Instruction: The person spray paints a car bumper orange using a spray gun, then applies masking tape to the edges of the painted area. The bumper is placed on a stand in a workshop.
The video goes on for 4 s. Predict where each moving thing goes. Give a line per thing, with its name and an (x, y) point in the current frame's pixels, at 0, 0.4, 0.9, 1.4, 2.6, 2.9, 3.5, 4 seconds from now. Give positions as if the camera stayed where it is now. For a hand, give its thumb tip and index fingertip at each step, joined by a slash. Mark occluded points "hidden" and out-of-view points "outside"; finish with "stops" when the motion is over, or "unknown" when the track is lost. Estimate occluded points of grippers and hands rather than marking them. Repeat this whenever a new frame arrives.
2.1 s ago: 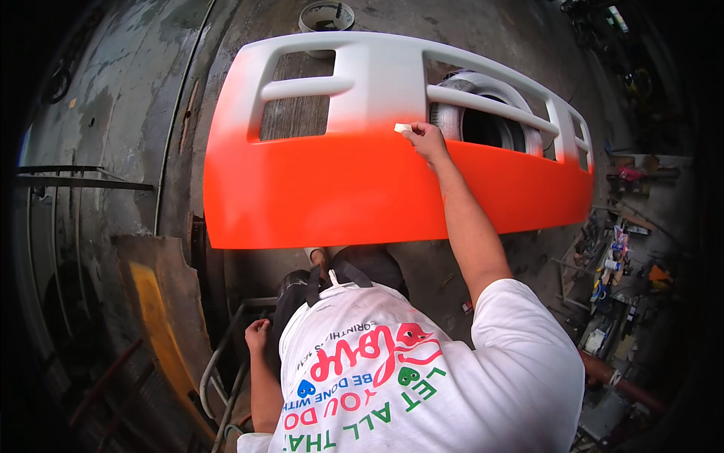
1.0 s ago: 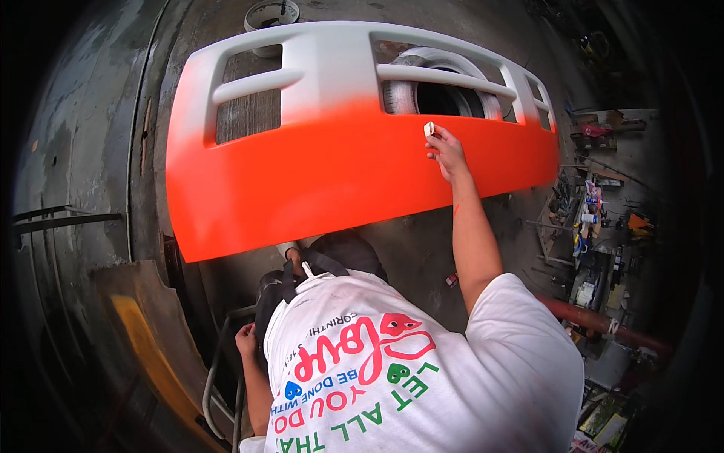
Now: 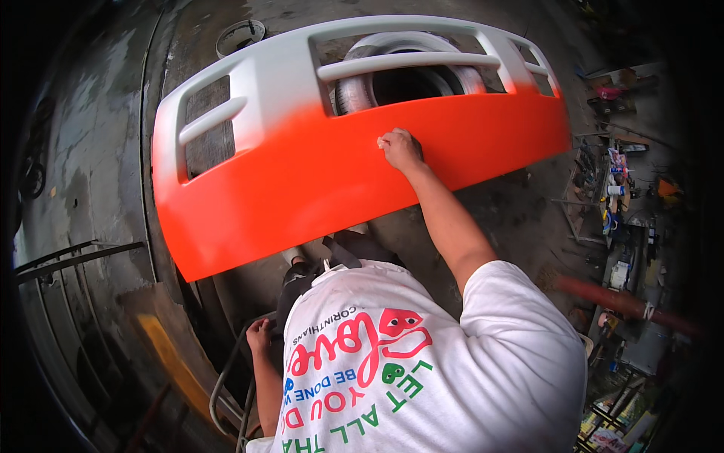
folded masking tape piece: (381, 143) (395, 137) (356, 141) (364, 129) (293, 109) (242, 245) (195, 219) (178, 210)
left hand: (266, 319)/(266, 319) (276, 326)/(276, 326) (271, 322)/(271, 322) (277, 330)/(276, 331) (270, 332)/(268, 329) (253, 321)/(245, 313) (251, 321)/(256, 322) (296, 346)/(300, 346)
right hand: (383, 141)/(385, 141) (397, 136)/(402, 138) (357, 139)/(361, 138) (368, 130)/(371, 129) (301, 110)/(298, 111) (251, 235)/(246, 238) (198, 217)/(199, 213) (180, 207)/(182, 206)

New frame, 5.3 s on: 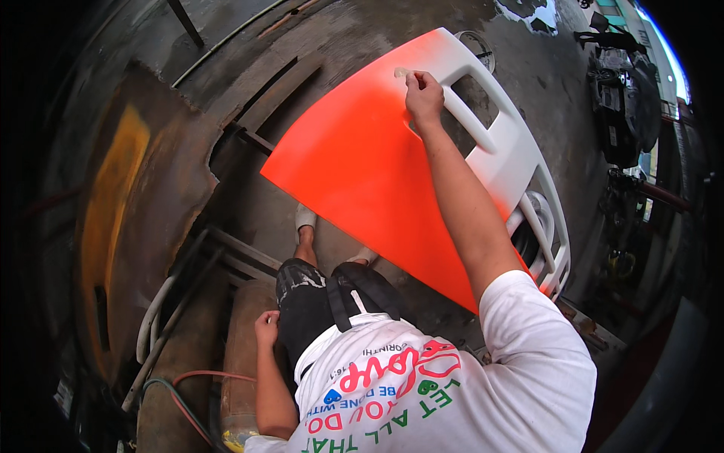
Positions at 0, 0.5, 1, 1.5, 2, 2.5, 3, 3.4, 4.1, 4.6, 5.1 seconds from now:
folded masking tape piece: (400, 74) (422, 48) (434, 38) (304, 245) (316, 272) (252, 242) hidden hidden (100, 239) (157, 113) (157, 113)
roll of masking tape: hidden hidden hidden (293, 262) (312, 294) (332, 282) (316, 272) (307, 260) (294, 250) (285, 262) (285, 276)
left hand: (277, 311)/(278, 312) (283, 301)/(285, 304) (282, 298)/(282, 296) (301, 260)/(296, 251) (323, 299)/(317, 298) (234, 258)/(255, 265) (230, 271)/(220, 268) (210, 259)/(215, 274) (118, 255)/(115, 257) (250, 247)/(258, 232) (266, 247)/(267, 254)
right hand: (408, 75)/(410, 75) (423, 46)/(424, 44) (444, 33)/(431, 32) (322, 266)/(304, 255) (344, 305)/(327, 287) (337, 274)/(334, 278) (322, 270)/(319, 271) (315, 258)/(313, 262) (301, 246)/(299, 251) (284, 279)/(284, 266) (286, 298)/(285, 279)

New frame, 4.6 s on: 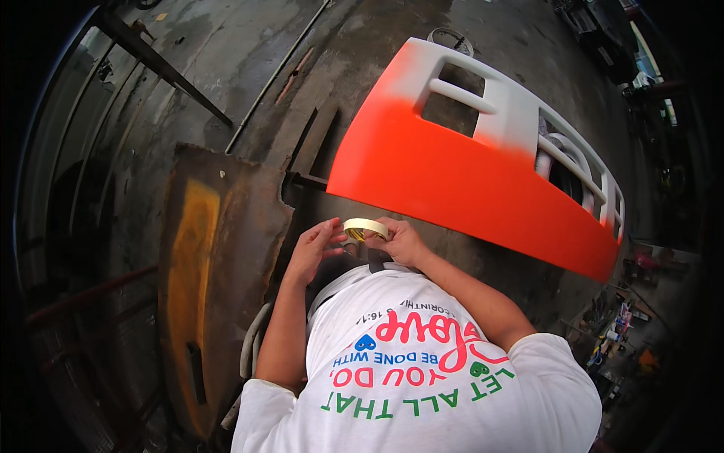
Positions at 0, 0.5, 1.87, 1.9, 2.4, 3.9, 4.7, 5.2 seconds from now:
roll of masking tape: (365, 230) (368, 246) (419, 240) (419, 241) (411, 239) (471, 260) (495, 274) (498, 290)
folded masking tape piece: hidden hidden (375, 228) (374, 226) (383, 241) (414, 223) (431, 198) (449, 145)
left hand: (336, 228)/(338, 220) (347, 230)/(350, 237) (371, 225)/(370, 227) (368, 223)/(367, 226) (386, 242)/(382, 239) (415, 224)/(407, 221) (433, 200)/(426, 197) (450, 146)/(442, 143)
right hand: (367, 242)/(366, 235) (373, 254)/(369, 245) (402, 247)/(404, 241) (402, 248)/(404, 241) (398, 248)/(397, 242) (463, 260)/(461, 256) (490, 272)/(488, 269) (492, 287)/(491, 284)

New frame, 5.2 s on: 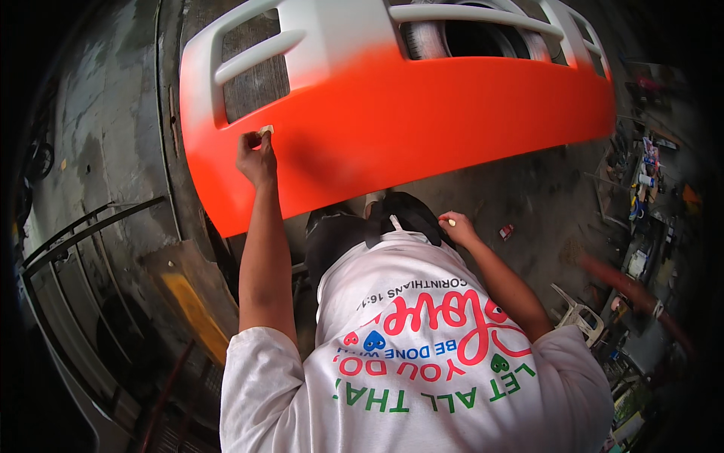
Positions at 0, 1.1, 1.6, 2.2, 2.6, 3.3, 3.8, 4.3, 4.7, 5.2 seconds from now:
roll of masking tape: (450, 222) hidden (449, 237) (447, 241) (449, 240) (450, 241) (448, 240) (448, 245) hidden hidden
folded masking tape piece: (266, 130) (270, 126) (244, 133) (269, 128) (237, 126) (258, 103) (296, 106) (280, 115) (397, 202) (402, 197)
left hand: (266, 132)/(258, 135) (268, 127)/(259, 130) (241, 135)/(242, 134) (266, 129)/(258, 131) (237, 125)/(231, 131) (257, 105)/(247, 111) (293, 107)/(284, 110) (275, 118)/(270, 122) (390, 199)/(387, 197) (403, 188)/(399, 192)

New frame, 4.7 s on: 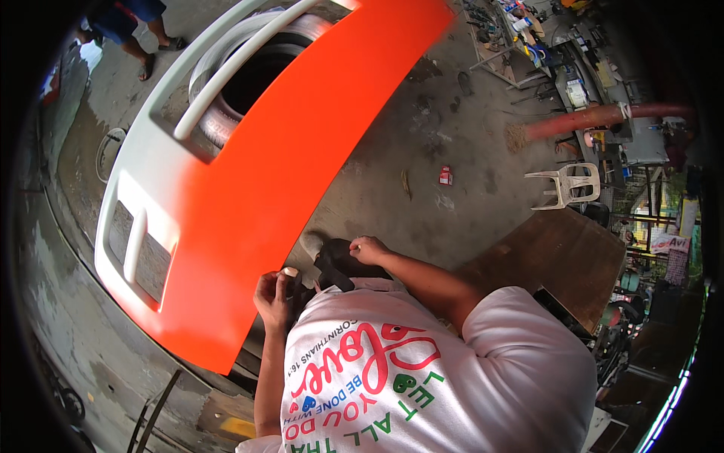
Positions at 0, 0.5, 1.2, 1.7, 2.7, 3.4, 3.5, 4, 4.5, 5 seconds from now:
roll of masking tape: hidden hidden (307, 246) (377, 163) (392, 190) (378, 174) (380, 173) (377, 180) (374, 170) (370, 180)
folded masking tape piece: (290, 272) (286, 268) (277, 215) (358, 132) (372, 152) (354, 155) (355, 153) (358, 137) (366, 134) (364, 124)
left hand: (282, 275)/(280, 275) (278, 263)/(282, 265) (250, 222)/(276, 210) (332, 130)/(366, 134) (362, 183)/(359, 180) (352, 165)/(358, 166) (353, 163)/(358, 162) (349, 167)/(344, 171) (348, 148)/(348, 151) (349, 155)/(348, 158)
right hand: (351, 254)/(352, 249) (371, 246)/(371, 244) (296, 212)/(288, 207) (372, 131)/(367, 133) (380, 150)/(375, 153) (359, 143)/(348, 147) (359, 144)/(348, 147) (358, 132)/(348, 130) (363, 128)/(355, 129) (363, 120)/(355, 122)

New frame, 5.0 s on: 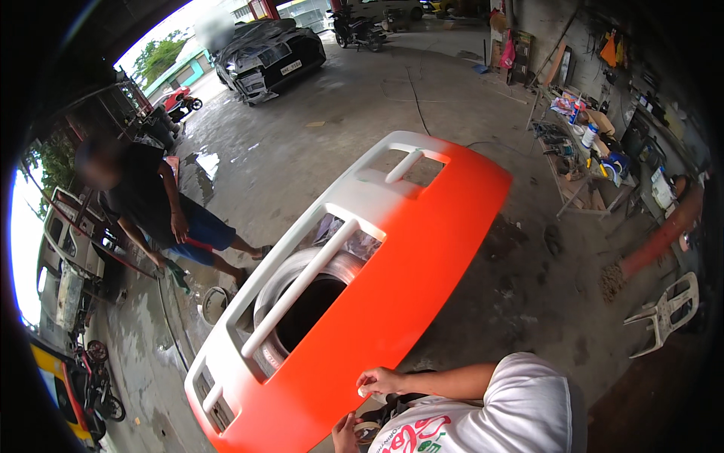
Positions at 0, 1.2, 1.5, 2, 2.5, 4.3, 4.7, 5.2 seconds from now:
roll of masking tape: (364, 431) outside hidden hidden hidden hidden hidden (435, 402)
folded masking tape piece: (364, 392) (400, 288) (396, 257) (380, 255) (379, 255) (428, 412) (439, 398) (433, 391)
left hand: (350, 412)/(354, 411) (345, 447)/(348, 447) outside outside outside (370, 432)/(373, 434) (384, 428)/(388, 430) (435, 394)/(438, 397)
right hand: (360, 391)/(358, 387) (401, 288)/(399, 282) (395, 258)/(395, 245) (380, 252)/(373, 246) (378, 252)/(374, 244) (426, 412)/(425, 407) (438, 399)/(437, 392) (435, 396)/(434, 384)

